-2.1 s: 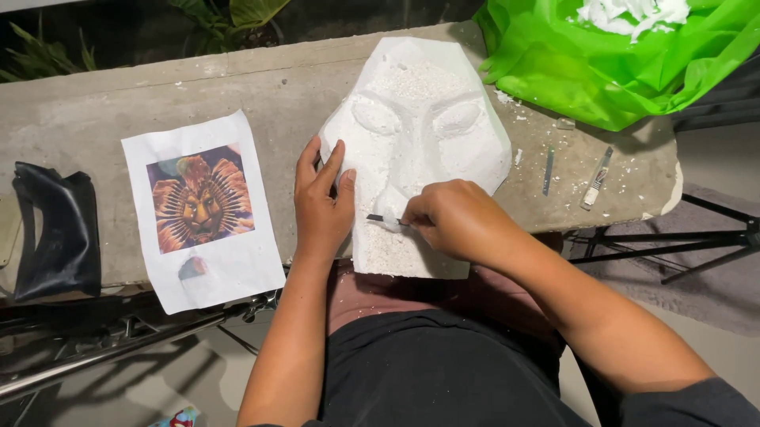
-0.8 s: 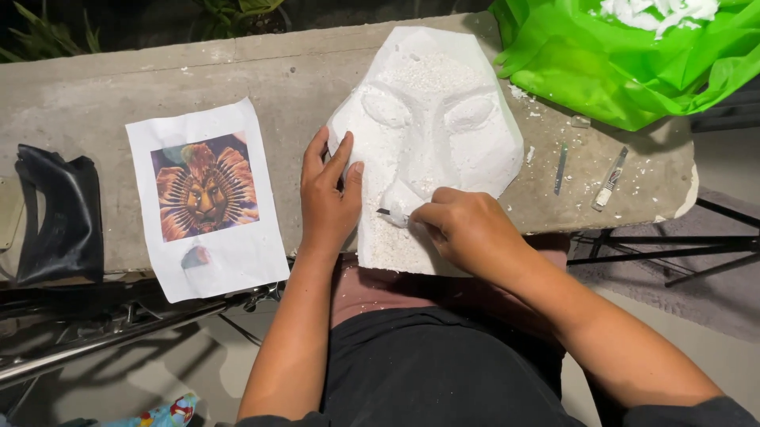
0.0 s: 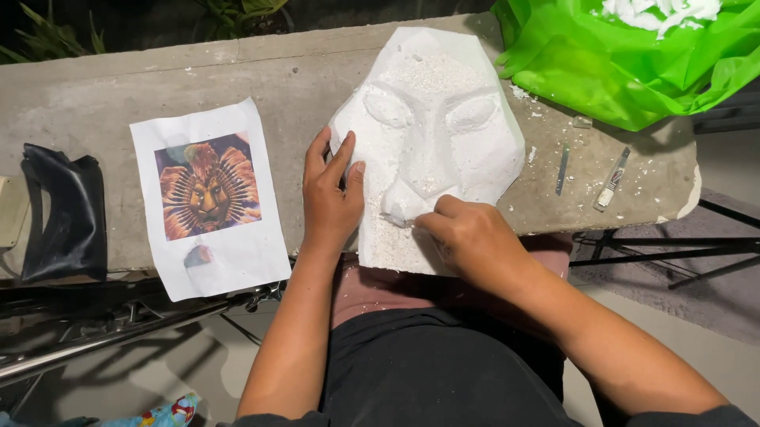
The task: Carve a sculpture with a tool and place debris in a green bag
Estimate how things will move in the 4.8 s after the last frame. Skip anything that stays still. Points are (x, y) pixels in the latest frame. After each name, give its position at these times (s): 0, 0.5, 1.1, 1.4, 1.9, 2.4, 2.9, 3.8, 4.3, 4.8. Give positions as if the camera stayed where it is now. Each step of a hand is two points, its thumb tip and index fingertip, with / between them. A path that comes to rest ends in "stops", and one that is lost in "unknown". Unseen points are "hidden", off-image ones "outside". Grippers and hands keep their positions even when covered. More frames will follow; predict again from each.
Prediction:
thin dark cutter blade: (400, 219) (409, 215) (420, 210) (426, 208) (479, 188) (489, 186) (555, 154) (513, 169) (506, 117) (466, 177)
left hand: (358, 161)/(351, 131) (360, 162)/(353, 131) (356, 175)/(348, 145) (397, 258)/(391, 229) (393, 236)/(389, 217) (396, 217)/(397, 209) outside (340, 161)/(324, 138) (339, 145)/(316, 121) (349, 164)/(319, 137)
right hand: (434, 225)/(424, 229) (426, 227)/(420, 233) (428, 233)/(421, 235) (449, 227)/(439, 220) (499, 205)/(491, 201) (509, 208)/(503, 198) (564, 179)/(565, 161) (530, 182)/(526, 179) (522, 133)/(515, 131) (480, 195)/(476, 185)

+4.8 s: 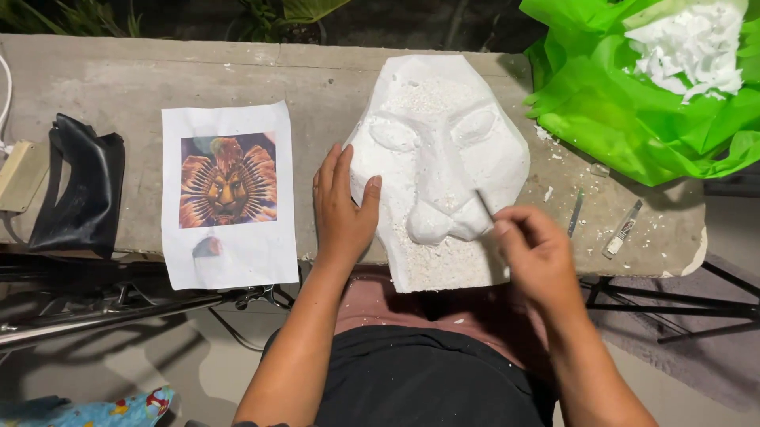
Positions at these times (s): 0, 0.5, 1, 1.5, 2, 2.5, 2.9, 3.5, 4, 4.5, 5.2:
thin dark cutter blade: (486, 206) (433, 227) (434, 225) (432, 223) (434, 223) (430, 225) (431, 229) (427, 232) (421, 232) (419, 233) hidden
right hand: (498, 225)/(495, 215) (453, 246)/(448, 234) (456, 243)/(446, 234) (454, 243)/(445, 234) (457, 242)/(447, 231) (454, 243)/(444, 233) (457, 245)/(446, 234) (455, 248)/(443, 242) (450, 254)/(433, 246) (448, 258)/(431, 250) (443, 257)/(429, 255)

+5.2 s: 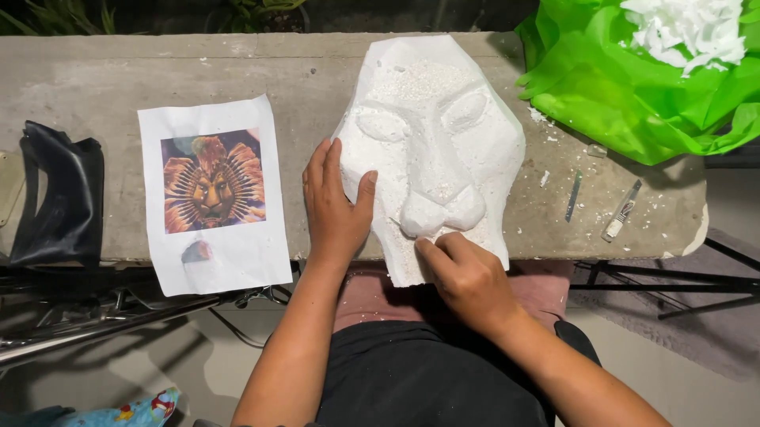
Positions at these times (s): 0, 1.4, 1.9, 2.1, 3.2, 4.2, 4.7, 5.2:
white foam lion mask: (430, 158) (436, 163) (436, 163) (436, 163) (431, 166) (387, 189) (403, 203) (414, 202)
thin dark cutter blade: hidden (507, 193) (668, 164) (666, 167) (516, 197) (584, 144) (505, 202) (482, 193)
left hand: (372, 173)/(336, 142) (417, 205)/(416, 201) (666, 11)/(657, 17) outside (363, 109)/(334, 89) (359, 255)/(307, 256) (395, 276)/(386, 258) (437, 258)/(436, 266)
right hand: (436, 249)/(422, 248) (526, 218)/(521, 205) (670, 198)/(672, 179) (667, 201)/(671, 182) (526, 213)/(520, 207) (578, 170)/(578, 165) (522, 226)/(520, 217) (503, 222)/(498, 201)

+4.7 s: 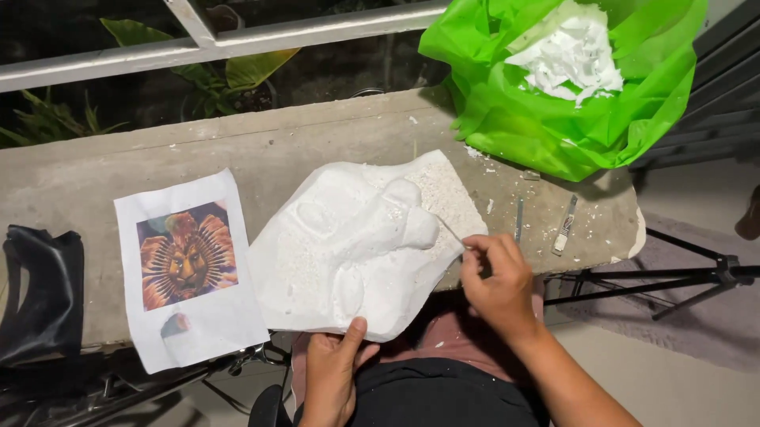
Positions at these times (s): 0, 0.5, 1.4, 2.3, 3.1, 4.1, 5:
thin dark cutter blade: (451, 232) (429, 227) (430, 226) (434, 223) (439, 227) stops
left hand: (361, 317)/(355, 300) (389, 295)/(391, 302) (380, 250)/(367, 222) stops
right hand: (470, 253)/(467, 244) (454, 251)/(444, 233) (450, 254)/(436, 242) (447, 247)/(444, 241) (459, 252)/(449, 243) (460, 250)/(450, 239) (464, 249)/(456, 238)

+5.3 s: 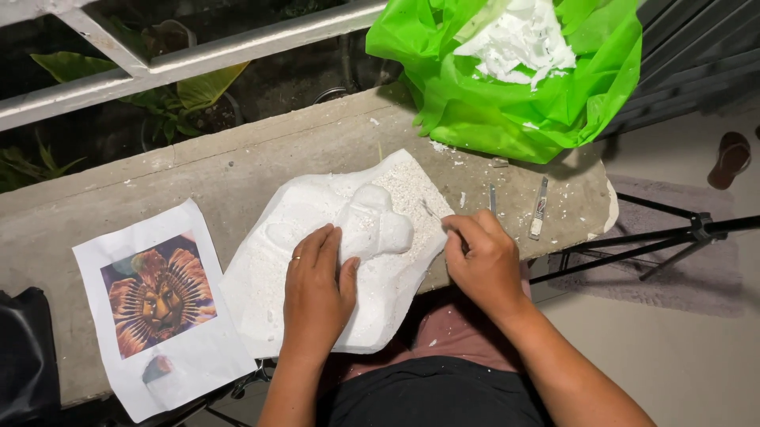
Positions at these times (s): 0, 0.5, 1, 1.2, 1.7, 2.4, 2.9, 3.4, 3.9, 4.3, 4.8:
white foam lion mask: (340, 253) (364, 236) (364, 236) (364, 236) (364, 236) (364, 236) (346, 258) (327, 264) (330, 228) (327, 218) (324, 220)
thin dark cutter blade: (433, 215) (540, 80) (567, 32) (566, 31) (574, 34) (578, 86) (444, 198) (435, 195) (449, 248) (413, 305) (378, 262)
left hand: (354, 258)/(337, 231) (418, 158)/(414, 129) outside/(514, 0) outside (555, 39)/(560, 31) (502, 12)/(520, 5) (288, 231)/(279, 210) (277, 291)/(229, 274) (235, 188)/(213, 165) (273, 141)/(261, 113) (269, 197)/(258, 180)
right hand: (455, 235)/(445, 224) (559, 113)/(549, 95) (590, 56)/(579, 42) (588, 53)/(584, 38) (593, 51)/(584, 38) (605, 111)/(593, 97) (464, 210)/(458, 207) (454, 207)/(448, 201) (460, 262)/(456, 261) (428, 310)/(418, 307) (399, 278)/(393, 271)

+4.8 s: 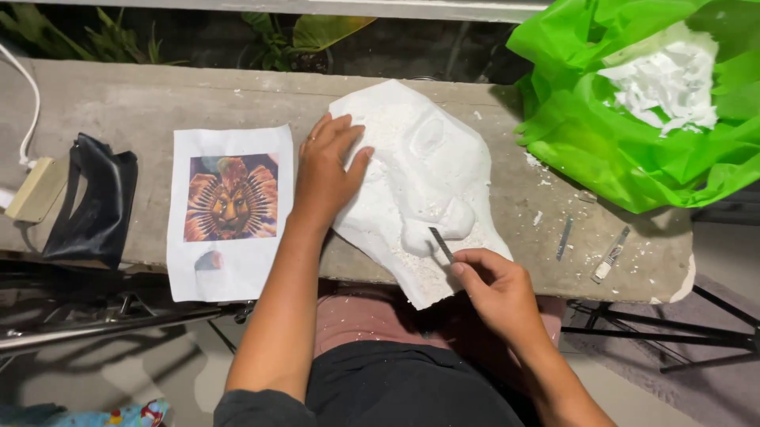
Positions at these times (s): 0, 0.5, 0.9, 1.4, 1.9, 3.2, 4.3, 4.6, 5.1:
thin dark cutter blade: (442, 246) (417, 246) (415, 244) (412, 244) (411, 247) (449, 251) (574, 237) (522, 245) (489, 245)
left hand: (368, 149)/(363, 130) (372, 162)/(362, 138) (372, 162)/(362, 138) (373, 163)/(361, 137) (373, 163)/(362, 138) (399, 240)/(399, 231) (703, 53)/outside (551, 87)/(589, 50) (353, 152)/(322, 139)
right hand: (457, 268)/(452, 259) (436, 263)/(430, 255) (436, 260)/(428, 252) (432, 263)/(424, 256) (430, 267)/(423, 260) (467, 267)/(458, 257) (590, 259)/(584, 245) (530, 268)/(524, 263) (505, 257)/(500, 252)

